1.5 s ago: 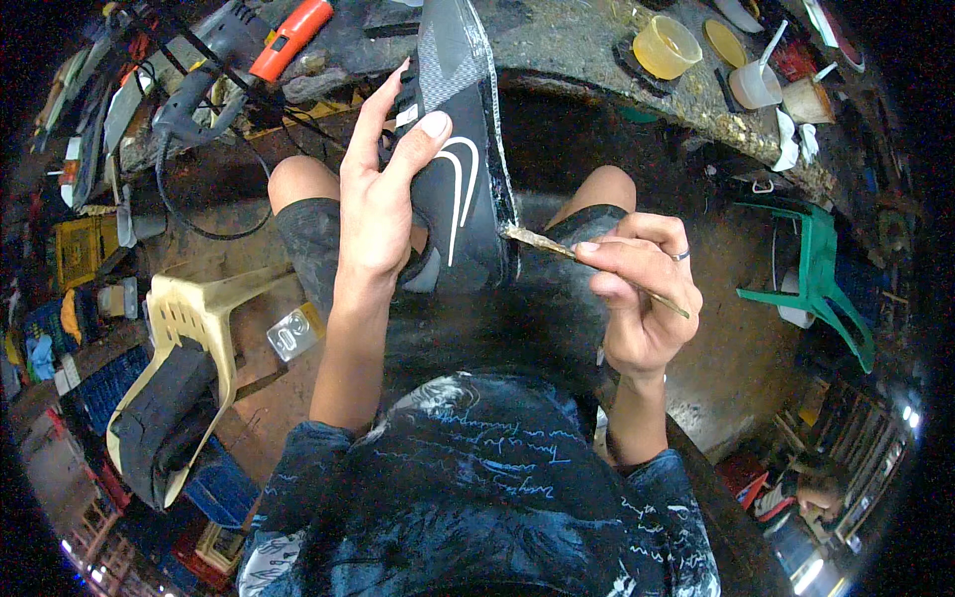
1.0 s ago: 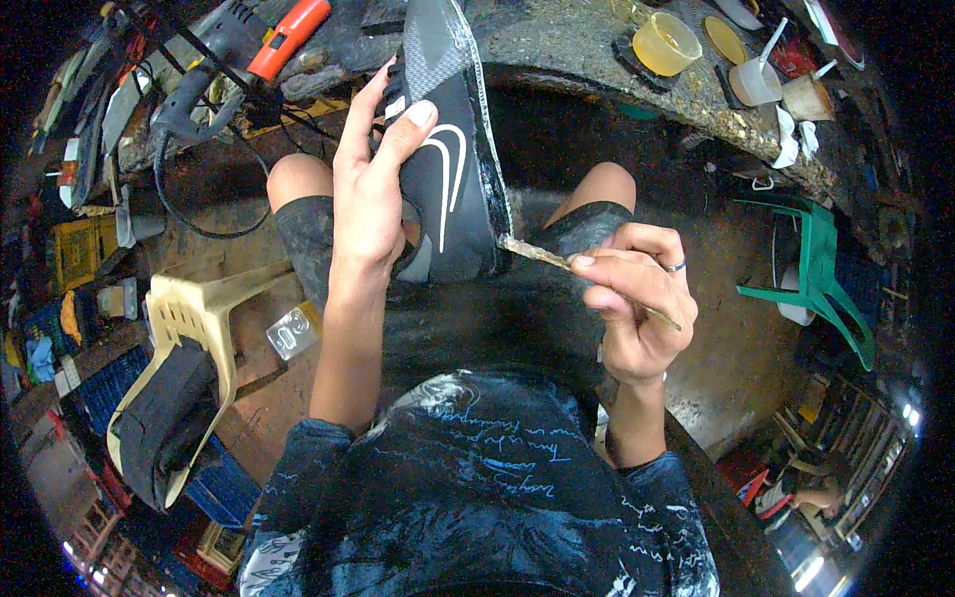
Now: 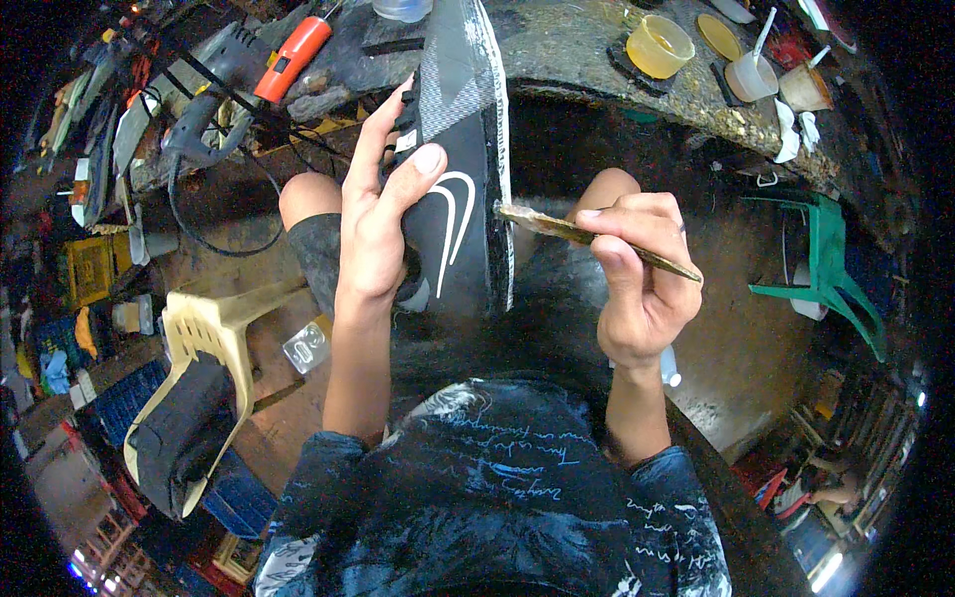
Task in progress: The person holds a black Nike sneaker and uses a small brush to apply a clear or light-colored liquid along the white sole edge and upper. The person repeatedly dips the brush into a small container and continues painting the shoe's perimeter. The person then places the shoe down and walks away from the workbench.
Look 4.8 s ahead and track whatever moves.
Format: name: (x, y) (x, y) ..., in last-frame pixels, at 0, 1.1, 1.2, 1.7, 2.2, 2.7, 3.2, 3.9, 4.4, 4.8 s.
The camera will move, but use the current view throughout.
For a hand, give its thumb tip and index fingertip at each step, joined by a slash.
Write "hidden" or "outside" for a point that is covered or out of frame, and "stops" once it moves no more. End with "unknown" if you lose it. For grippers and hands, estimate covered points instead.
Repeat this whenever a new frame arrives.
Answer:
black Nike sneaker: (461, 172) (480, 179) (482, 180) (443, 176) (445, 188) (461, 167) (444, 196) (457, 191) (450, 240) (408, 133)
small glue brush: (597, 240) (628, 165) (632, 159) (665, 168) (574, 152) (585, 143) (709, 42) (750, 86) (685, 177) (659, 251)
left hand: (435, 151)/(416, 87) (458, 189)/(441, 114) (465, 197)/(443, 115) (378, 126)/(426, 100) (421, 152)/(429, 116) (429, 234)/(430, 168) (444, 258)/(402, 160) (492, 256)/(424, 187) (447, 295)/(426, 305) (421, 209)/(430, 232)
right hand: (592, 238)/(590, 223) (617, 159)/(628, 145) (622, 153)/(630, 138) (543, 282)/(640, 179) (485, 249)/(545, 189) (496, 221)/(551, 157) (722, 30)/(709, 34) (776, 86)/(752, 71) (734, 152)/(685, 147) (729, 239)/(660, 217)

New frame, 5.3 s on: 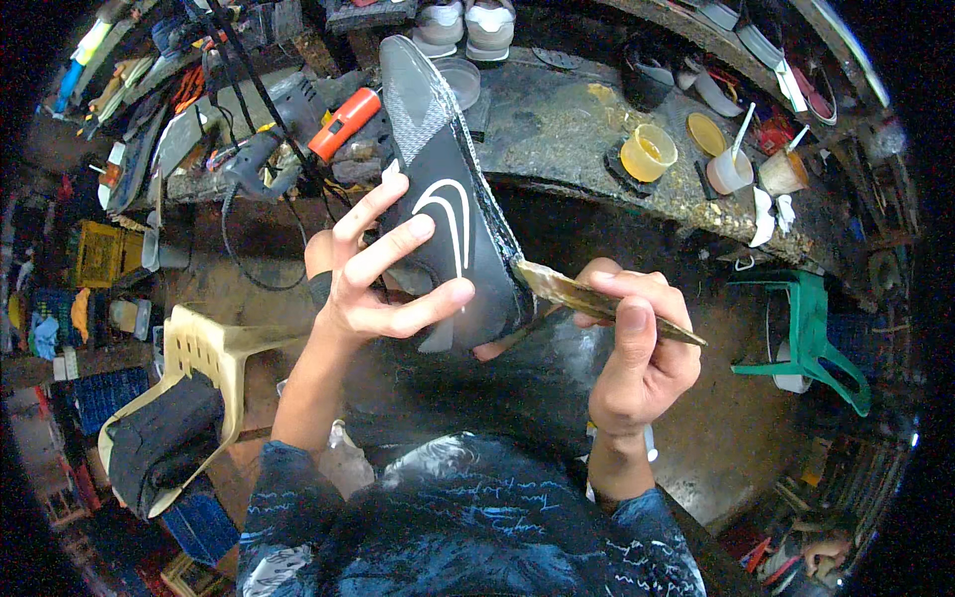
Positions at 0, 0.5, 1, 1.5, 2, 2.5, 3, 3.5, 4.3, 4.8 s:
black Nike sneaker: (451, 201) (443, 200) (441, 202) (456, 214) (462, 221) (464, 229) (473, 254) (476, 254) (483, 250) (487, 250)
small glue brush: (604, 304) (601, 320) (612, 324) (628, 336) (621, 341) (609, 350) (630, 307) (587, 328) (598, 317) (601, 319)
left hand: (442, 263)/(471, 294) (436, 262)/(465, 286) (440, 257)/(459, 257) (467, 279)/(460, 235) (465, 273)/(458, 210) (465, 282)/(445, 194) (493, 308)/(451, 207) (497, 302)/(461, 202) (497, 289)/(466, 198) (500, 292)/(470, 197)
right hand: (629, 300)/(601, 282) (599, 315)/(594, 301) (612, 319)/(608, 308) (647, 344)/(625, 307) (609, 347)/(617, 327) (596, 365)/(606, 335) (653, 321)/(631, 275) (555, 350)/(583, 321) (610, 320)/(604, 288) (604, 338)/(608, 298)

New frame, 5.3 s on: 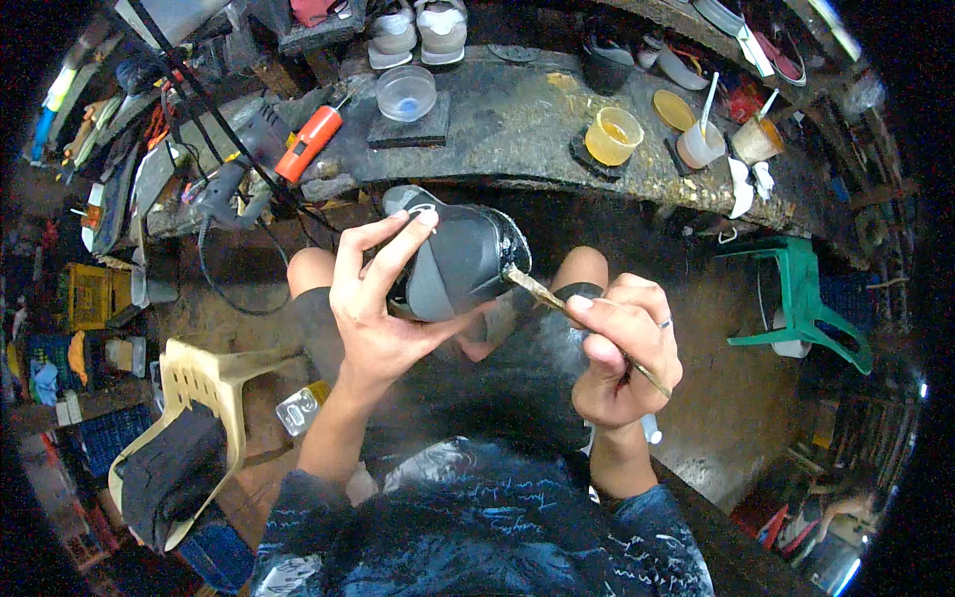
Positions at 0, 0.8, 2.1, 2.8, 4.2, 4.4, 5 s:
black Nike sneaker: (458, 257) (453, 256) (435, 251) (433, 250) (454, 282) (454, 275) (440, 279)
small glue brush: (585, 321) (590, 332) (588, 338) (574, 314) (556, 319) (552, 325) (537, 311)
left hand: (466, 298)/(434, 215) (458, 310)/(445, 244) (442, 302)/(466, 312) (450, 317)/(464, 342) (475, 326)/(437, 260) (473, 314)/(433, 251) (466, 316)/(415, 250)
right hand: (581, 343)/(583, 301) (589, 359)/(587, 313) (588, 369)/(584, 319) (585, 341)/(569, 296) (560, 320)/(557, 297) (545, 332)/(550, 312) (540, 311)/(538, 287)

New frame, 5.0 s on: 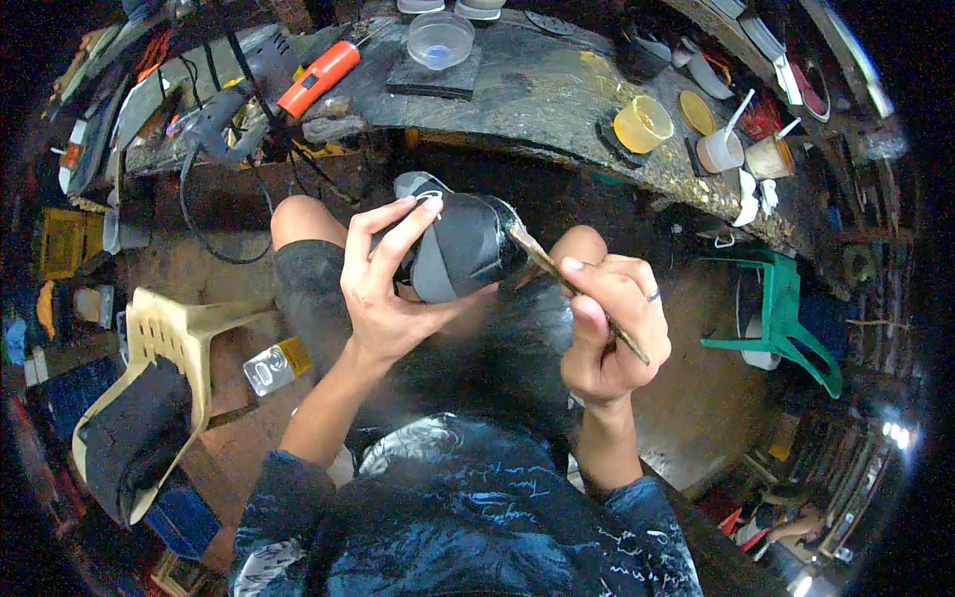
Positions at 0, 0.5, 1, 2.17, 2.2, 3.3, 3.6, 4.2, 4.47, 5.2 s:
black Nike sneaker: (458, 240) (425, 196) (421, 207) (447, 195) (449, 195) (461, 197) (459, 196) (461, 199) (459, 201) (463, 210)
small glue brush: (576, 288) (604, 238) (684, 111) (625, 181) (626, 181) (630, 199) (623, 208) (616, 193) (620, 202) (635, 224)
left hand: (478, 283)/(439, 204) (425, 204)/(379, 166) (334, 187)/(378, 170) (466, 256)/(442, 210) (466, 261)/(442, 214) (460, 278)/(441, 235) (458, 273)/(439, 233) (457, 272)/(432, 234) (461, 273)/(432, 235) (469, 284)/(440, 237)
right hand: (581, 289)/(579, 262) (655, 235)/(608, 219) (690, 106)/(683, 110) (686, 172)/(638, 155) (687, 172)/(639, 154) (670, 201)/(634, 182) (639, 209)/(628, 185) (616, 207)/(612, 175) (617, 218)/(616, 183) (631, 240)/(627, 205)

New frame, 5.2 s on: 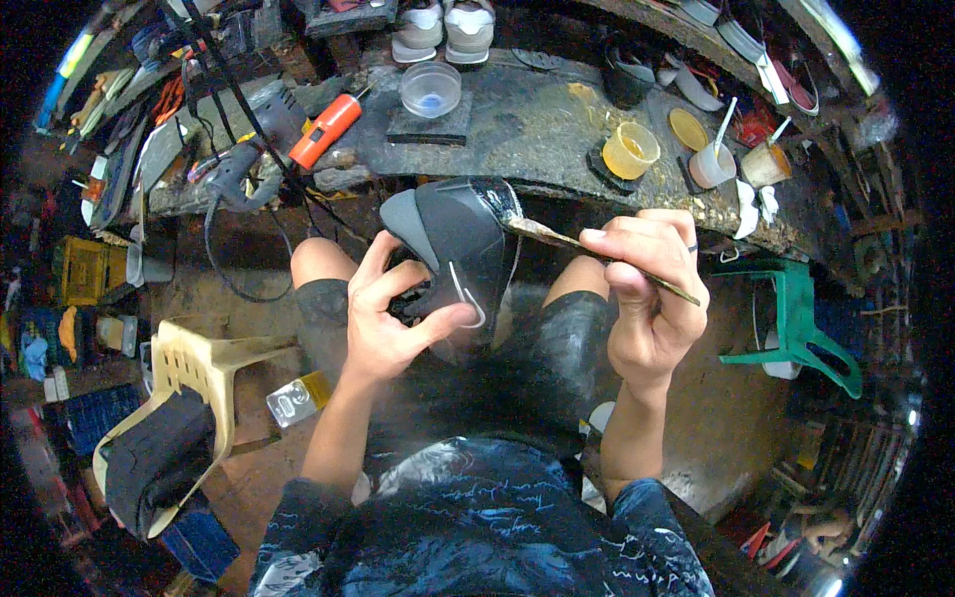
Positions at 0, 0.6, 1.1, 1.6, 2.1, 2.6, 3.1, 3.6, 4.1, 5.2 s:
small glue brush: (600, 254) (594, 265) (583, 276) (577, 287) (573, 295) (574, 311) (571, 321) (570, 326) (592, 321) (553, 334)
left hand: (467, 318)/(439, 276) (477, 309)/(454, 278) (472, 300)/(458, 275) (466, 291)/(458, 268) (457, 283)/(453, 259) (450, 275)/(447, 249) (442, 267)/(441, 239) (431, 256)/(434, 233) (408, 235)/(428, 218) (425, 229)/(436, 218)
right hand: (595, 269)/(592, 237) (591, 263)/(594, 246) (579, 275)/(584, 258) (574, 288)/(578, 271) (572, 301)/(578, 281) (571, 316)/(576, 297) (569, 326)/(573, 306) (570, 332)/(572, 316) (616, 313)/(592, 306) (561, 341)/(561, 322)

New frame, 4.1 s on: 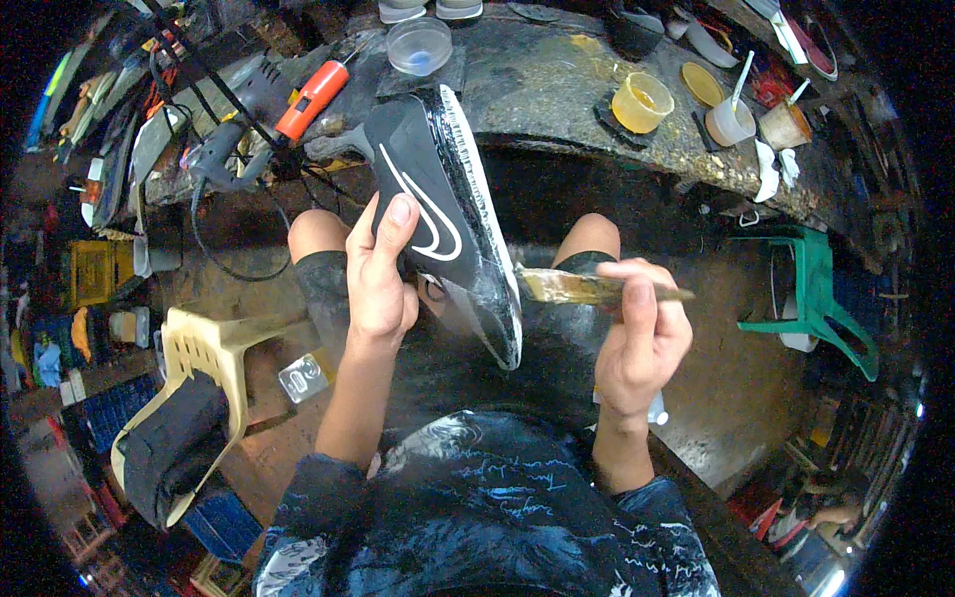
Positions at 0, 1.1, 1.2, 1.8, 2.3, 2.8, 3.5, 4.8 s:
black Nike sneaker: (443, 216) (448, 207) (447, 207) (443, 202) (455, 207) (453, 207) (449, 209) (463, 224)
small glue brush: (604, 288) (561, 303) (560, 307) (577, 300) (581, 279) (542, 303) (580, 305) (586, 293)
left hand: (397, 200)/(421, 180) (415, 192)/(429, 180) (415, 191)/(429, 179) (414, 189)/(426, 179) (424, 193)/(432, 184) (423, 186)/(434, 188) (429, 197)/(433, 186) (456, 234)/(453, 213)
right hand: (630, 280)/(604, 272) (569, 312)/(569, 290) (567, 317)/(568, 293) (589, 302)/(584, 279) (604, 283)/(588, 263) (531, 321)/(542, 303) (584, 315)/(583, 294) (580, 302)/(584, 279)

